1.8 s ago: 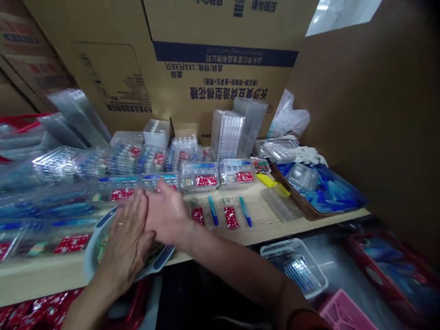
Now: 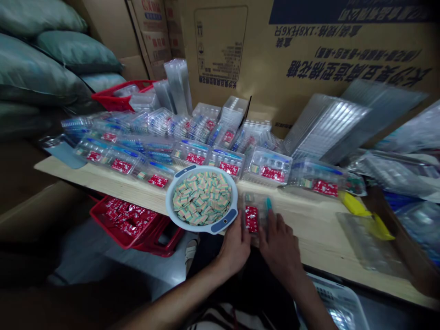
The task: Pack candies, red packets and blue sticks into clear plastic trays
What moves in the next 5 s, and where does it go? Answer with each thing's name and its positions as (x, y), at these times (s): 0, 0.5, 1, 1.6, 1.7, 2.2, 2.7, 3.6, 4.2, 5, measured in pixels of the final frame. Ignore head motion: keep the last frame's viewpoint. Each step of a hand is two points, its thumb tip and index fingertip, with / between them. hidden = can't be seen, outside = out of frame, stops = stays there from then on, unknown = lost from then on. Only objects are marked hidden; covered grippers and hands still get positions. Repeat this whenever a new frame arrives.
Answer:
clear tray filled with red packet and blue stick: (258, 223) (268, 233) (228, 200) (162, 183) (164, 183) (157, 180) hidden hidden hidden hidden
clear tray filled with red packet and blue stick: (258, 217) (268, 229) (217, 199) (149, 182) (152, 182) (143, 179) (148, 170) (195, 171) stops
stack of empty clear trays: (423, 225) (423, 225) (423, 225) (423, 225) (423, 225) (423, 225) (423, 225) (423, 225) (423, 225) (437, 212)
left hand: (251, 230)/(244, 209) (262, 230)/(258, 211) (202, 210)/(197, 183) (148, 187)/(138, 182) (152, 187)/(141, 182) (148, 186)/(139, 179) (154, 177)/(152, 168) (262, 224)/(267, 219) (297, 220)/(290, 219) (287, 228)/(288, 228)
right hand: (263, 229)/(271, 213) (279, 226)/(279, 211) (226, 186)/(223, 167) (162, 170)/(154, 161) (165, 171)/(157, 161) (160, 179)/(159, 172) (193, 177)/(185, 162) (343, 240)/(365, 229) (330, 232)/(349, 218) (397, 202)/(438, 206)

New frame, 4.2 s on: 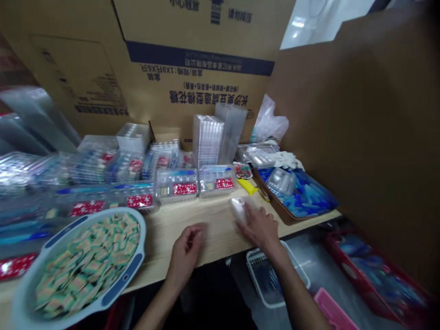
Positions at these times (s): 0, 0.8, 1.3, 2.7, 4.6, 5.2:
stack of empty clear trays: (280, 182) (280, 177) (275, 184) (226, 224) (288, 199) hidden
single clear plastic tray: hidden hidden hidden (200, 240) (186, 247) (168, 250)
single clear plastic tray: hidden hidden hidden hidden (220, 235) (204, 239)
left hand: (203, 231)/(204, 230) (202, 241)/(205, 239) (209, 229)/(209, 228) (194, 231)/(192, 231) (178, 237)/(172, 225) (188, 278)/(188, 251)
right hand: (238, 221)/(245, 203) (265, 178)/(280, 172) (275, 188)/(272, 172) (227, 242)/(232, 210) (216, 253)/(208, 236) (201, 242)/(194, 229)

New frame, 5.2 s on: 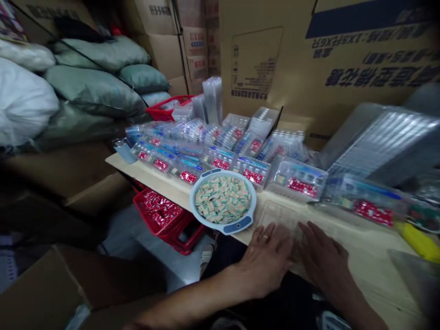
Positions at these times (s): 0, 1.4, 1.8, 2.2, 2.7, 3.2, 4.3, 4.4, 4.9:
left hand: (291, 263)/(295, 241) (219, 185)/(219, 178) (219, 181)/(221, 181) (217, 180)/(217, 177) (219, 183)/(220, 179) (220, 183)/(219, 176) (221, 185)/(222, 182) stops
right hand: (305, 244)/(299, 226) (223, 187)/(221, 183) (223, 189)/(226, 190) (228, 183)/(225, 181) (234, 183)/(230, 179) (223, 190)/(217, 179) (227, 187)/(223, 181) stops

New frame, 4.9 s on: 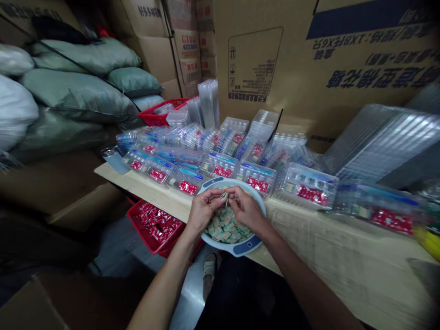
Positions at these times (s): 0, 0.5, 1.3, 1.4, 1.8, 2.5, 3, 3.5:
small green and beige candy packets: (226, 195) (228, 194) (218, 197) (219, 197) (218, 196) (226, 197) (227, 196) (254, 198)
right hand: (229, 200)/(224, 194) (232, 199)/(228, 196) (226, 225)/(226, 216) (230, 223)/(226, 219) (232, 199)/(232, 203) (229, 199)/(230, 204) (229, 199)/(227, 193) (253, 199)/(252, 197)

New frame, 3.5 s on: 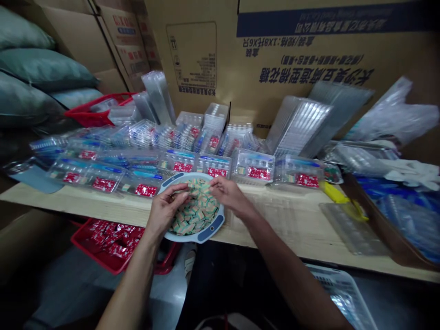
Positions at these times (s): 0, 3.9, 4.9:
small green and beige candy packets: (210, 188) hidden (238, 197)
left hand: (190, 195)/(187, 186) (191, 194)/(194, 187) (182, 183)/(179, 178)
right hand: (210, 189)/(209, 188) (182, 188)/(183, 186) (191, 189)/(182, 179)

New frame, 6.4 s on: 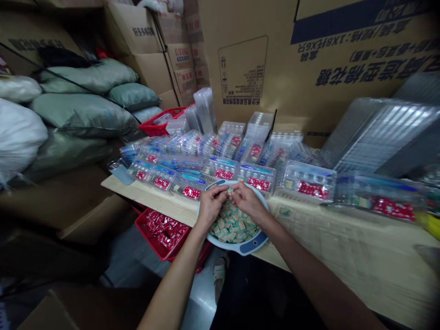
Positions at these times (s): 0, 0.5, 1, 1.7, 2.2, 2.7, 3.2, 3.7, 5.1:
single clear plastic tray: (336, 241) (336, 241) (336, 241) (336, 241) (336, 241) (336, 241) (352, 246) (364, 247) (315, 257)
small green and beige candy packets: (230, 192) (237, 190) (226, 196) (250, 197) (240, 207) (251, 205) (325, 214) (342, 225) hidden
left hand: (228, 193)/(229, 187) (226, 209)/(229, 209) (228, 196)/(223, 193) (239, 225)/(240, 224) (240, 205)/(240, 202) (257, 210)/(251, 200) (327, 220)/(331, 215) (333, 222)/(345, 228) (190, 267)/(200, 262)
right hand: (232, 193)/(229, 189) (236, 191)/(234, 188) (227, 197)/(225, 197) (250, 197)/(249, 196) (244, 210)/(242, 210) (252, 208)/(251, 204) (349, 257)/(336, 245) (350, 266)/(337, 251) unknown

